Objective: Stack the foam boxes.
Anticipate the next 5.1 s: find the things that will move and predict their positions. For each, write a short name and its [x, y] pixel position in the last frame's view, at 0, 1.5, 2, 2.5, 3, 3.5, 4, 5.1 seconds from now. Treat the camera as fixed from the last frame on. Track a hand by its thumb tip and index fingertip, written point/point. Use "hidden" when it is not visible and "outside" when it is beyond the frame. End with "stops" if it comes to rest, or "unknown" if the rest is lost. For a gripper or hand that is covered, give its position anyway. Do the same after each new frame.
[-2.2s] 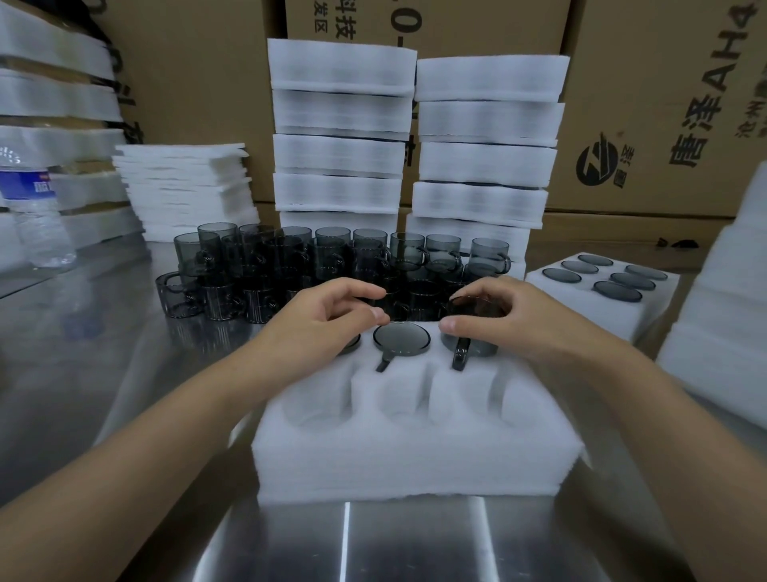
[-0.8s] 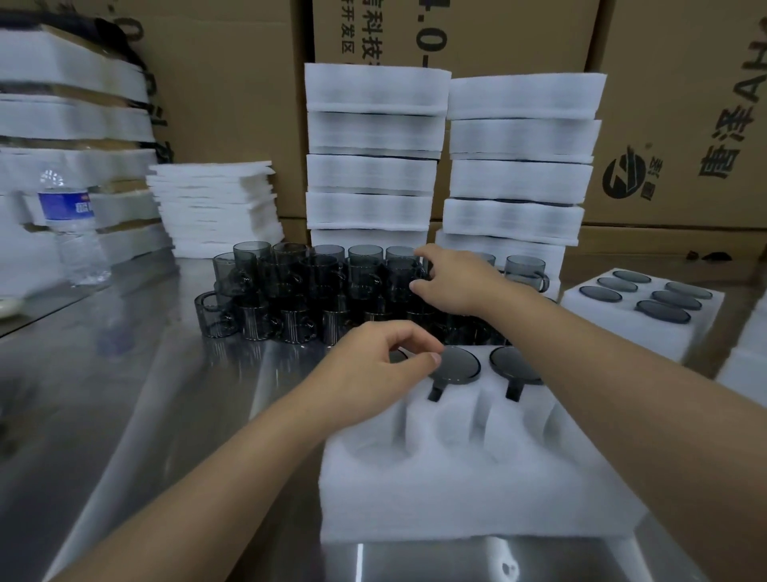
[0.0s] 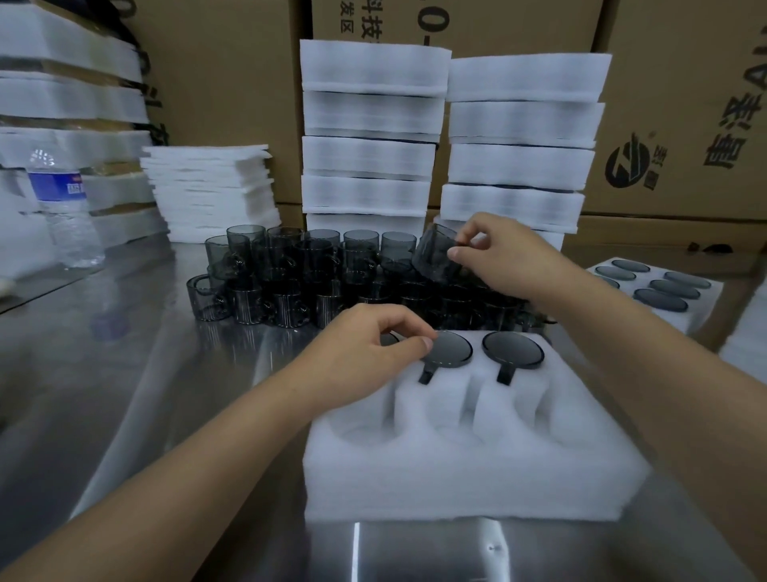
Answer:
smoky glass mug: [440, 254] [447, 299] [448, 297] [417, 314] [392, 362] [368, 396] [370, 412] [370, 412]
left hand: [430, 339]/[443, 339] [419, 329]/[427, 296] [421, 328]/[425, 293] [455, 350]/[452, 243] [428, 338]/[421, 330] [444, 387]/[386, 358] [464, 326]/[432, 306] [429, 295]/[412, 255]
right hand: [444, 243]/[454, 247] [440, 336]/[460, 266] [442, 329]/[460, 265] [458, 307]/[455, 257] [500, 278]/[465, 253] [498, 282]/[463, 260] [493, 279]/[459, 268] [484, 280]/[466, 328]

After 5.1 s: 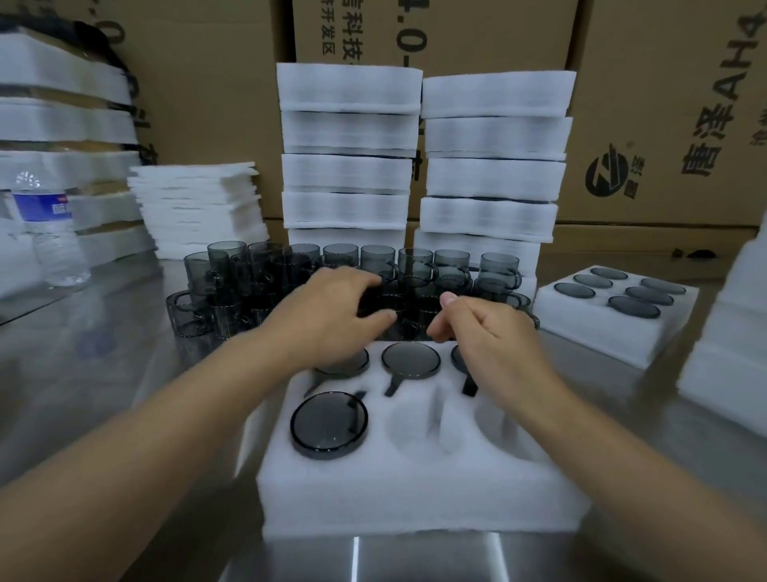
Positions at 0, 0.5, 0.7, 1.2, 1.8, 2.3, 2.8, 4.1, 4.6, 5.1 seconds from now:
smoky glass mug: [340, 258] [348, 264] [350, 264] [413, 288] [433, 310] [436, 316] [439, 318] [427, 312] [462, 299] [431, 391]
left hand: [397, 307]/[383, 267] [358, 299]/[348, 252] [346, 277]/[355, 259] [414, 301]/[423, 270] [424, 336]/[436, 300] [438, 365]/[435, 275] [451, 371]/[444, 287] [453, 361]/[432, 284] [433, 369]/[439, 321] [401, 325]/[422, 325]
right hand: [446, 291]/[431, 339] [438, 296]/[426, 349] [434, 299]/[425, 353] [454, 276]/[448, 288] [442, 286]/[454, 283] [447, 282]/[448, 289] [452, 272]/[445, 281] [431, 307]/[432, 285] [440, 304]/[445, 275] [443, 402]/[398, 348]

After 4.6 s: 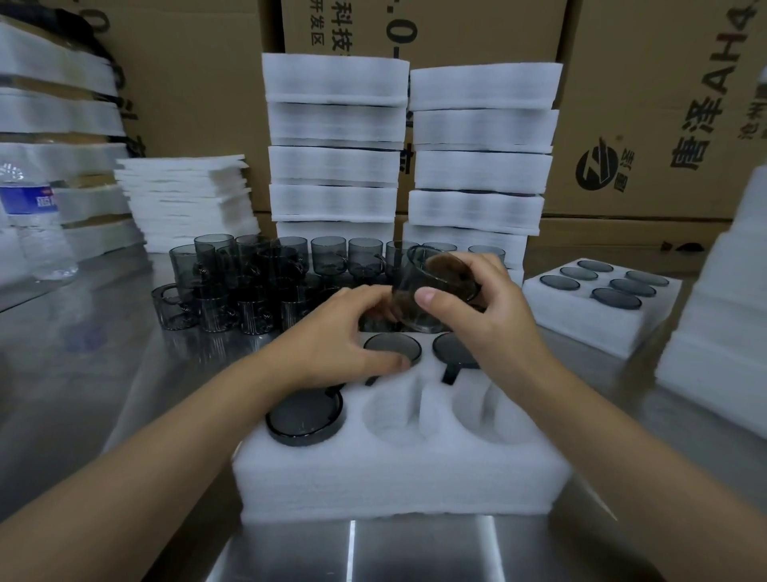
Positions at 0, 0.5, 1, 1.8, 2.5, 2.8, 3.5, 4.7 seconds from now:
smoky glass mug: [431, 288] [401, 378] [397, 397] [403, 402] [401, 406] stops
smoky glass mug: [328, 256] [328, 256] [328, 256] [328, 256] [328, 256] [328, 256] [328, 257] [417, 253]
left hand: [413, 360]/[420, 312] [384, 317]/[404, 317] [388, 320]/[404, 317] [388, 326]/[407, 322] [395, 383]/[412, 324] [391, 407]/[420, 331] [343, 268]/[337, 232] [424, 288]/[424, 255]
right hand: [416, 294]/[424, 266] [416, 390]/[376, 338] [425, 411]/[362, 358] [378, 353]/[381, 345] [400, 393]/[377, 331] [401, 417]/[378, 329] [404, 414]/[376, 354] [449, 251]/[422, 275]

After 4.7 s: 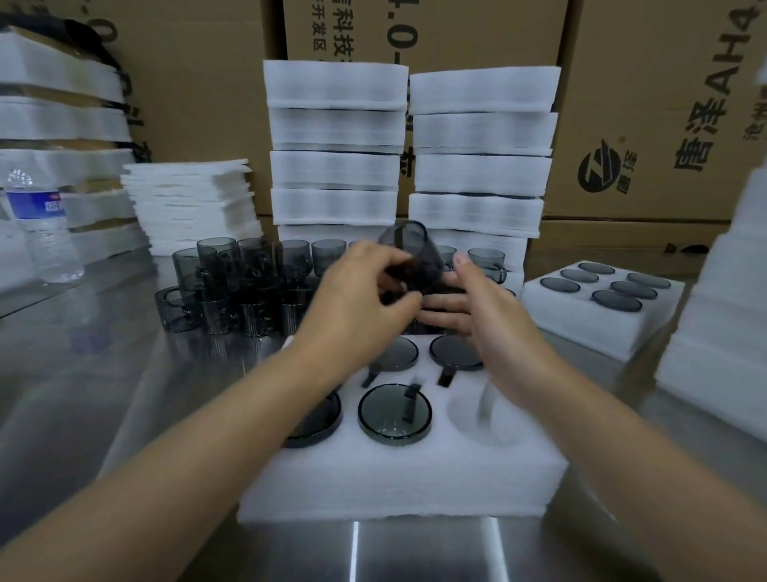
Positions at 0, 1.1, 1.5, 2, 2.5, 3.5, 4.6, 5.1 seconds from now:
smoky glass mug: [410, 256] [423, 291] [429, 297] [432, 298] [431, 297] [431, 297] [418, 350] [492, 396]
left hand: [420, 291]/[421, 258] [429, 325]/[418, 260] [440, 353]/[423, 260] [437, 350]/[425, 262] [436, 349]/[426, 263] [413, 320]/[414, 256] [412, 307]/[433, 309] [421, 318]/[430, 295]
right hand: [446, 254]/[419, 278] [437, 257]/[432, 278] [443, 252]/[429, 277] [449, 253]/[429, 279] [446, 254]/[430, 280] [450, 263]/[443, 264] [423, 392]/[382, 315] [522, 444]/[464, 359]

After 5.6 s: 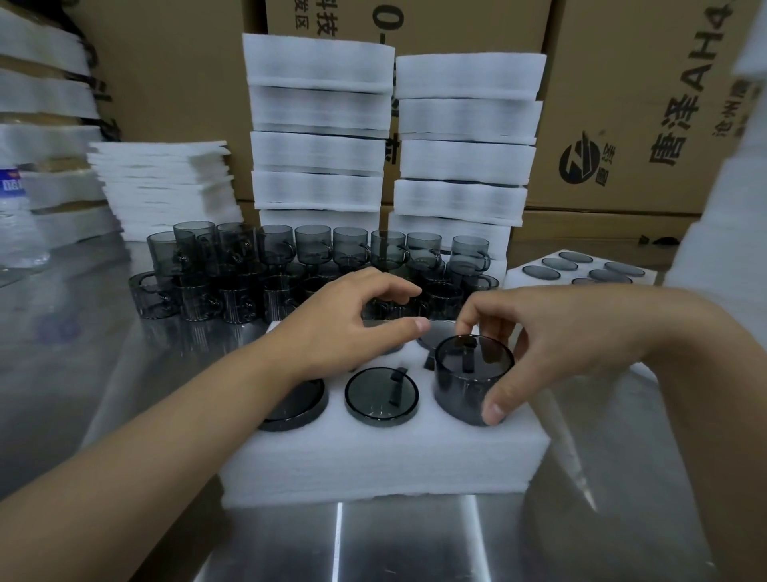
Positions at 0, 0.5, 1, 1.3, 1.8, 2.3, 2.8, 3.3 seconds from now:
white foam tray with six slots: [382, 418] [382, 418] [382, 418] [382, 418] [407, 413] [446, 415] [534, 233] [614, 216]
smoky glass mug: [294, 402] [294, 402] [294, 402] [294, 402] [317, 407] [378, 414] [496, 234] [615, 205]
smoky glass mug: [381, 396] [381, 396] [381, 396] [381, 396] [409, 396] [459, 390] [560, 180] [642, 184]
smoky glass mug: [472, 378] [475, 386] [470, 392] [469, 394] [489, 384] [524, 369] [597, 157] [661, 171]
left hand: [432, 324]/[429, 292] [435, 363]/[449, 342] [429, 374]/[449, 374] [427, 388]/[449, 377] [313, 360]/[324, 357] [331, 466]/[377, 418] [435, 313]/[453, 273] [563, 241]/[587, 211]
right hand: [492, 427]/[447, 344] [477, 335]/[461, 333] [492, 378]/[521, 362] [478, 392]/[517, 363] [495, 456]/[469, 399] [545, 419]/[524, 371] [672, 341]/[650, 344] [574, 365]/[583, 377]

